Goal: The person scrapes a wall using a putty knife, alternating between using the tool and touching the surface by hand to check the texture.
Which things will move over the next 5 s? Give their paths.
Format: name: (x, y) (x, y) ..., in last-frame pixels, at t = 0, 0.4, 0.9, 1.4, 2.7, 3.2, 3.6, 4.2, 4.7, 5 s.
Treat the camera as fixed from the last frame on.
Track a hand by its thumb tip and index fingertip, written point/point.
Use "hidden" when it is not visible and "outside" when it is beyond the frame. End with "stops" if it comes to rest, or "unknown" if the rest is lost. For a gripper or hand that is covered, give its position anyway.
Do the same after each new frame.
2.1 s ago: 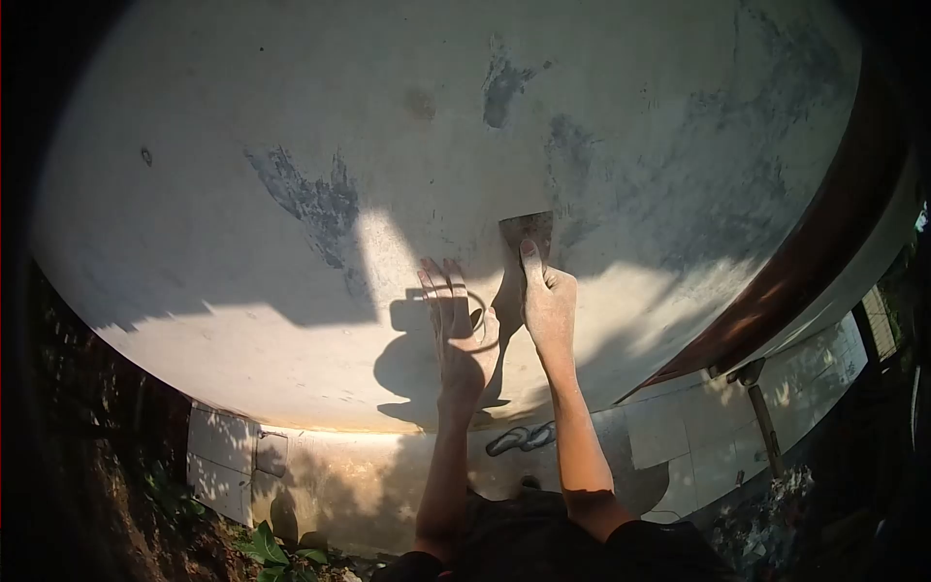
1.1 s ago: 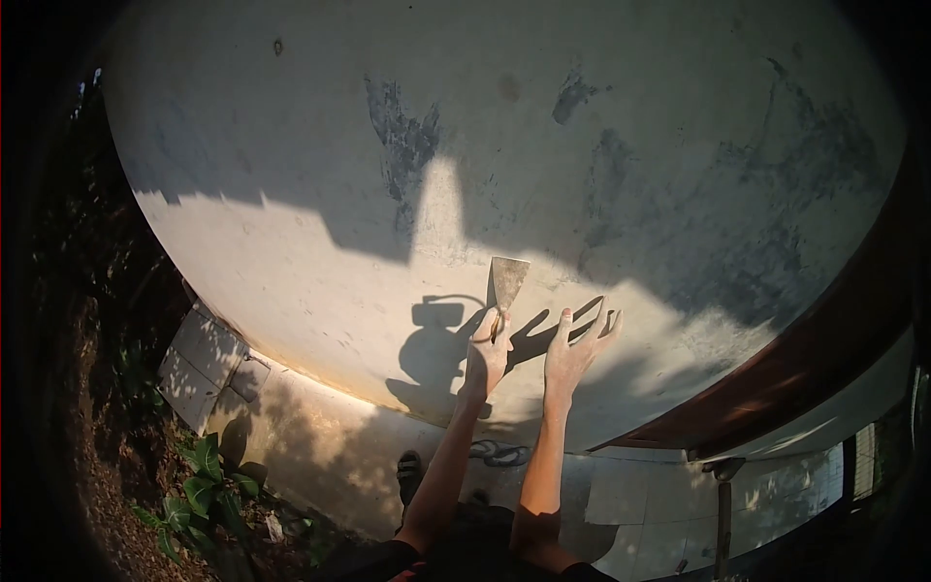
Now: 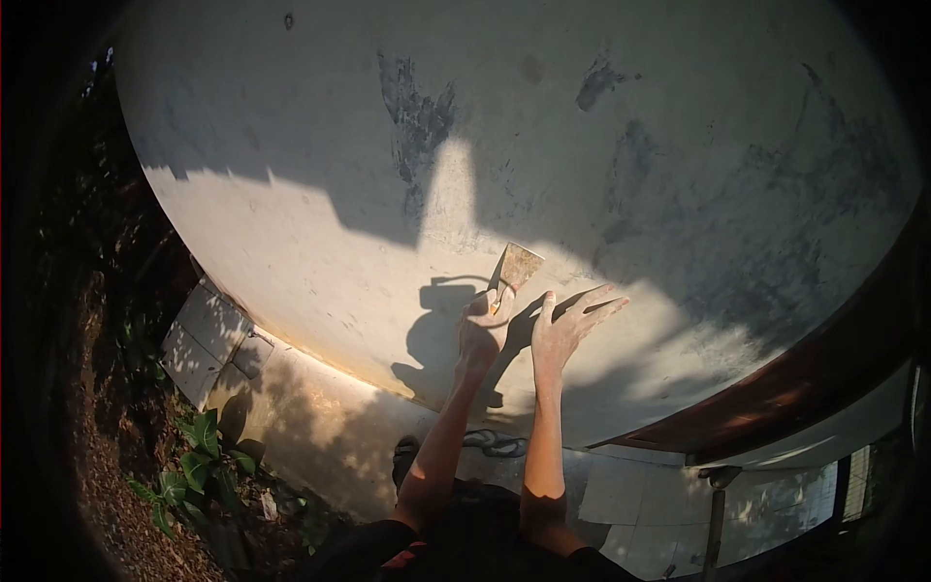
metal putty knife: (512, 275) (515, 273) (513, 277) (535, 256) (518, 282) (529, 268) (523, 275) (526, 283) (525, 287) (544, 263)
left hand: (502, 295)/(501, 301) (484, 304)/(478, 306) (493, 298)/(486, 307) (518, 291)/(507, 309) (520, 298)/(514, 316) (529, 285)/(519, 307) (524, 289)/(514, 319) (528, 300)/(522, 316) (535, 297)/(525, 319) (545, 285)/(536, 308)

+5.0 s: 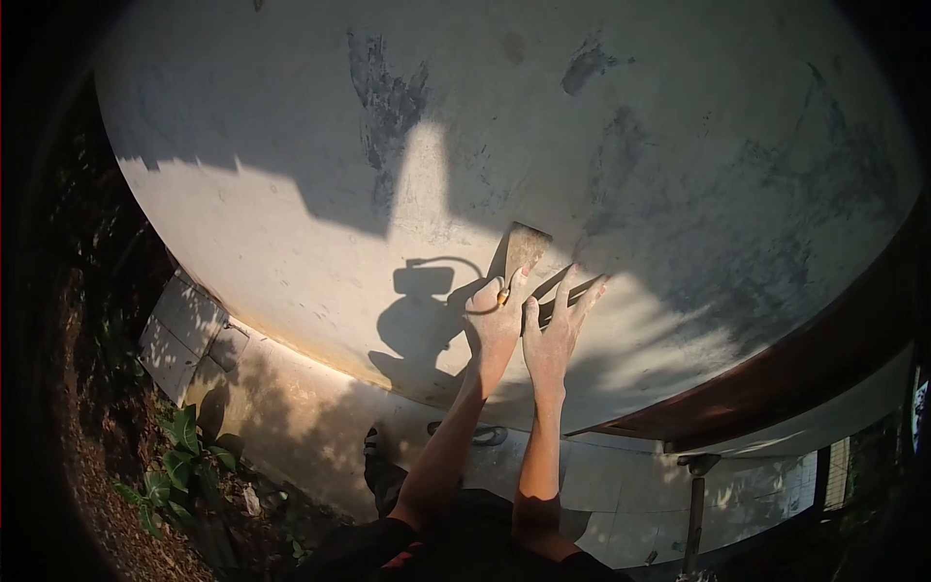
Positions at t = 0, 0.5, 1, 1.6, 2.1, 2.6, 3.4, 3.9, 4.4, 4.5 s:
metal putty knife: (521, 255) (517, 262) (516, 265) (502, 281) (497, 277) (500, 268) (505, 266) (508, 264) (490, 282) (498, 273)
left hand: (522, 279)/(512, 302) (515, 289)/(501, 302) (517, 289)/(507, 301) (506, 294)/(494, 318) (499, 295)/(492, 315) (498, 287)/(492, 304) (501, 296)/(499, 297) (508, 289)/(496, 303) (495, 294)/(484, 320) (498, 289)/(487, 316)

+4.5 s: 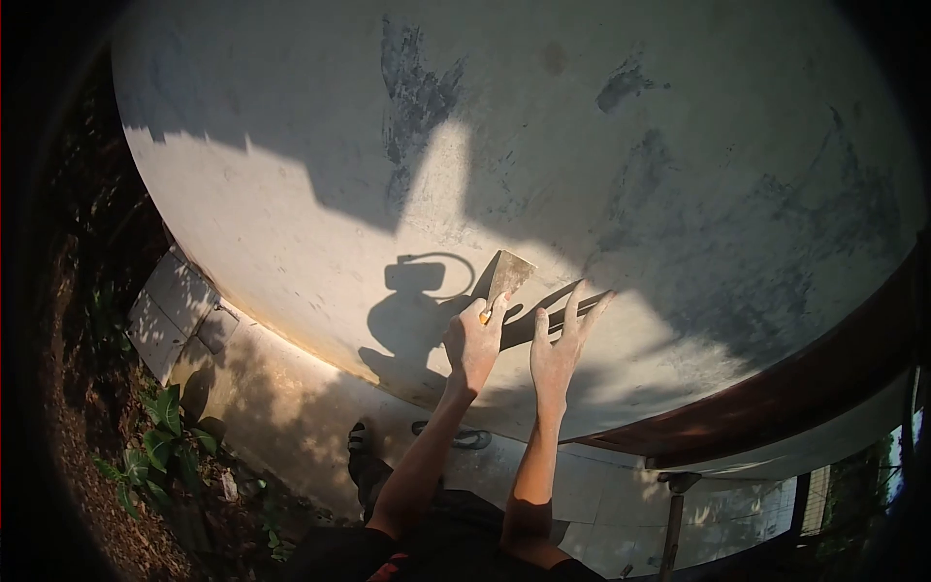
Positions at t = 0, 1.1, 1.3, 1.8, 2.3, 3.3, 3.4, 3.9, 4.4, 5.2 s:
metal putty knife: (506, 279) (494, 284) (516, 262) (502, 278) (494, 284) (508, 272) (496, 284) (501, 280) (520, 267) (521, 266)

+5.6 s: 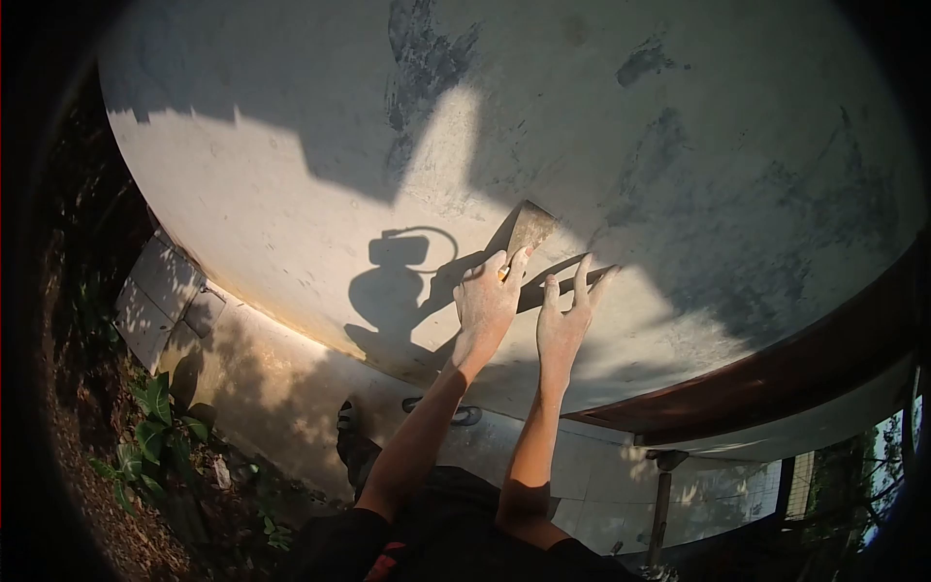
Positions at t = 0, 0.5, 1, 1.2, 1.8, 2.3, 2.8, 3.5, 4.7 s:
metal putty knife: (527, 234) (500, 253) (488, 259) (507, 230) (480, 258) (495, 238) (502, 239) (501, 242) (501, 228)
left hand: (521, 257)/(502, 282) (499, 269)/(483, 299) (496, 269)/(481, 299) (501, 254)/(486, 286) (487, 268)/(476, 297) (493, 259)/(481, 285) (495, 261)/(478, 283) (494, 265)/(481, 283) (499, 252)/(485, 283)

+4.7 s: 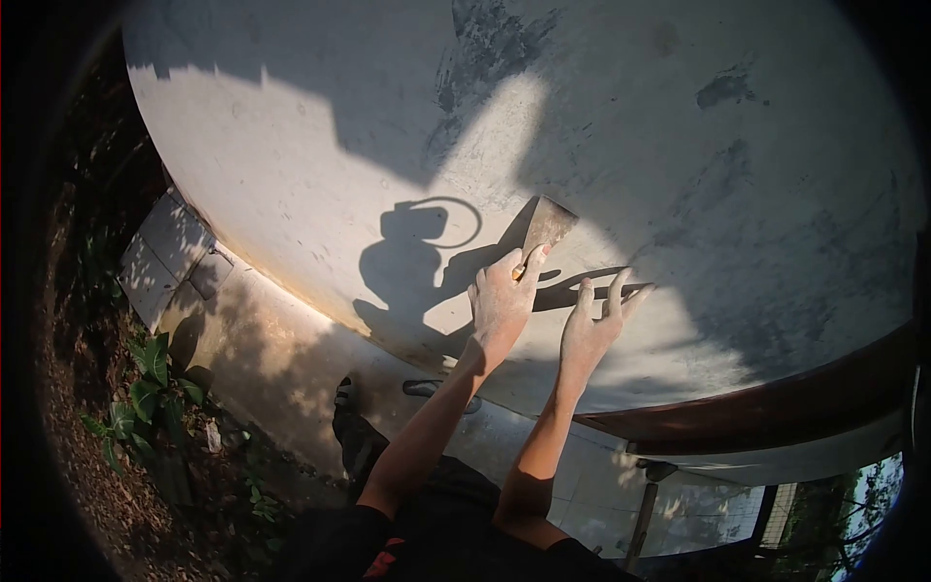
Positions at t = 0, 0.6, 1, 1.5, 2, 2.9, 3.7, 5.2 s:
metal putty knife: (543, 230) (519, 249) (518, 246) (519, 248) (542, 231) (535, 231) (557, 234) (533, 260)
left hand: (538, 256)/(518, 284) (521, 264)/(504, 288) (522, 260)/(503, 287) (521, 262)/(501, 288) (536, 253)/(512, 283) (528, 256)/(503, 286) (546, 253)/(514, 280) (485, 265)/(511, 218)
right hand: (586, 283)/(625, 266) (589, 278)/(627, 266) (588, 273)/(626, 265) (591, 269)/(626, 269) (589, 274)/(625, 269) (586, 281)/(628, 270) (586, 288)/(627, 280) (494, 290)/(520, 278)

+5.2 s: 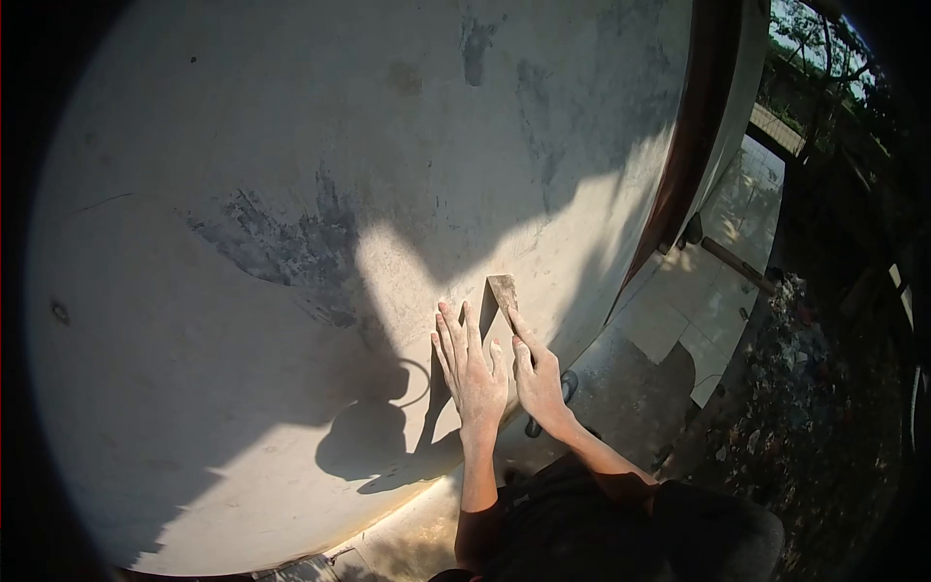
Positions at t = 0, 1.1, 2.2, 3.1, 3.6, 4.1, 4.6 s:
metal putty knife: (505, 297) (506, 295) (520, 267) (515, 296) (505, 306) (500, 308) (511, 283)
right hand: (519, 343)/(515, 315) (512, 344)/(514, 306) (528, 324)/(527, 278) (525, 344)/(520, 307) (511, 355)/(511, 318) (506, 356)/(507, 322) (516, 340)/(514, 303)

